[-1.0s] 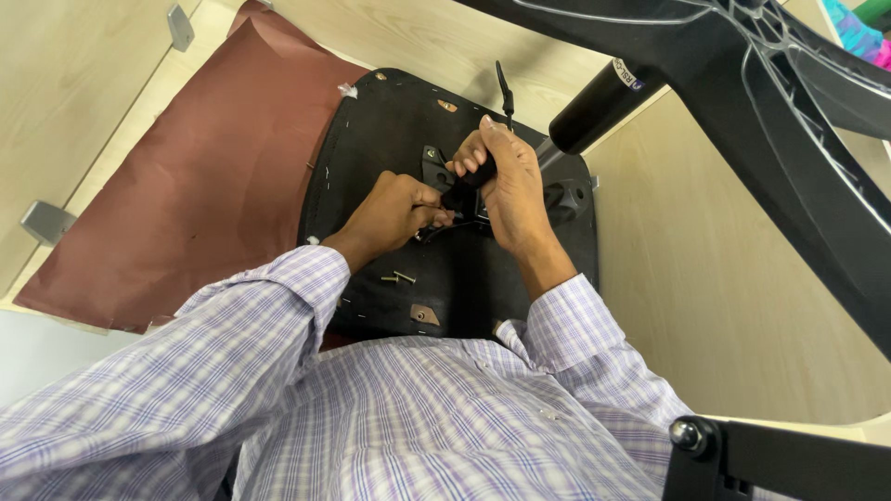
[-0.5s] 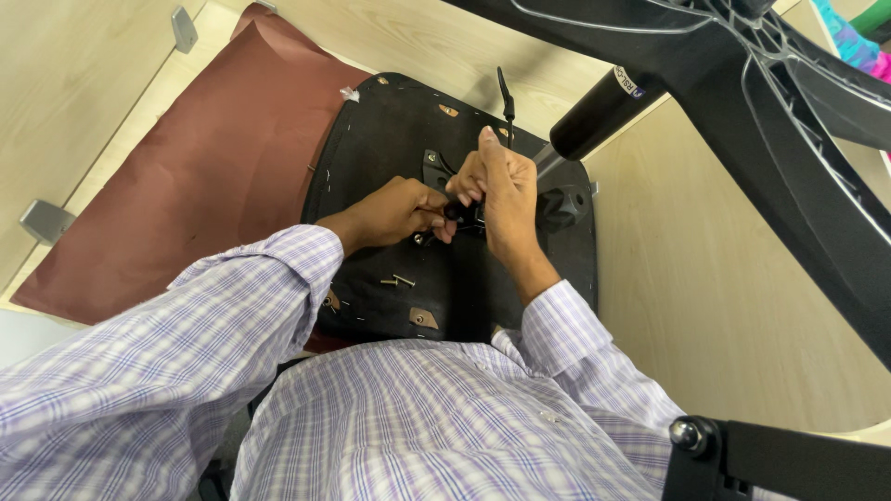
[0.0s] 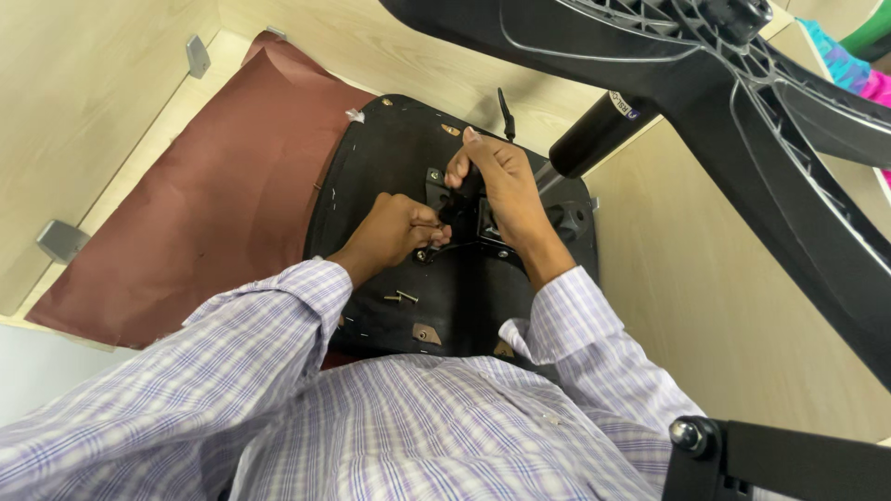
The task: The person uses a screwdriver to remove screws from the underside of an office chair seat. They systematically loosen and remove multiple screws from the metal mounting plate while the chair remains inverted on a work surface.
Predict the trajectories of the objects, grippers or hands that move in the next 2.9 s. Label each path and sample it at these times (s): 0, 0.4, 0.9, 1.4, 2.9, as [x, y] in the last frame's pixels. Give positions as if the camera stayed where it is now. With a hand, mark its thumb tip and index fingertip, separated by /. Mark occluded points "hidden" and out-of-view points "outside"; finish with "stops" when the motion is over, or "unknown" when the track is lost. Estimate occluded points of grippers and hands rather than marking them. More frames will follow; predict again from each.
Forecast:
black-handled screwdriver: [461, 200] [458, 208] [460, 221] [465, 213] [463, 221]
right hand: [473, 129]/[463, 175] [482, 144]/[473, 186] [494, 153]/[513, 203] [498, 154]/[483, 195] [494, 141]/[519, 194]

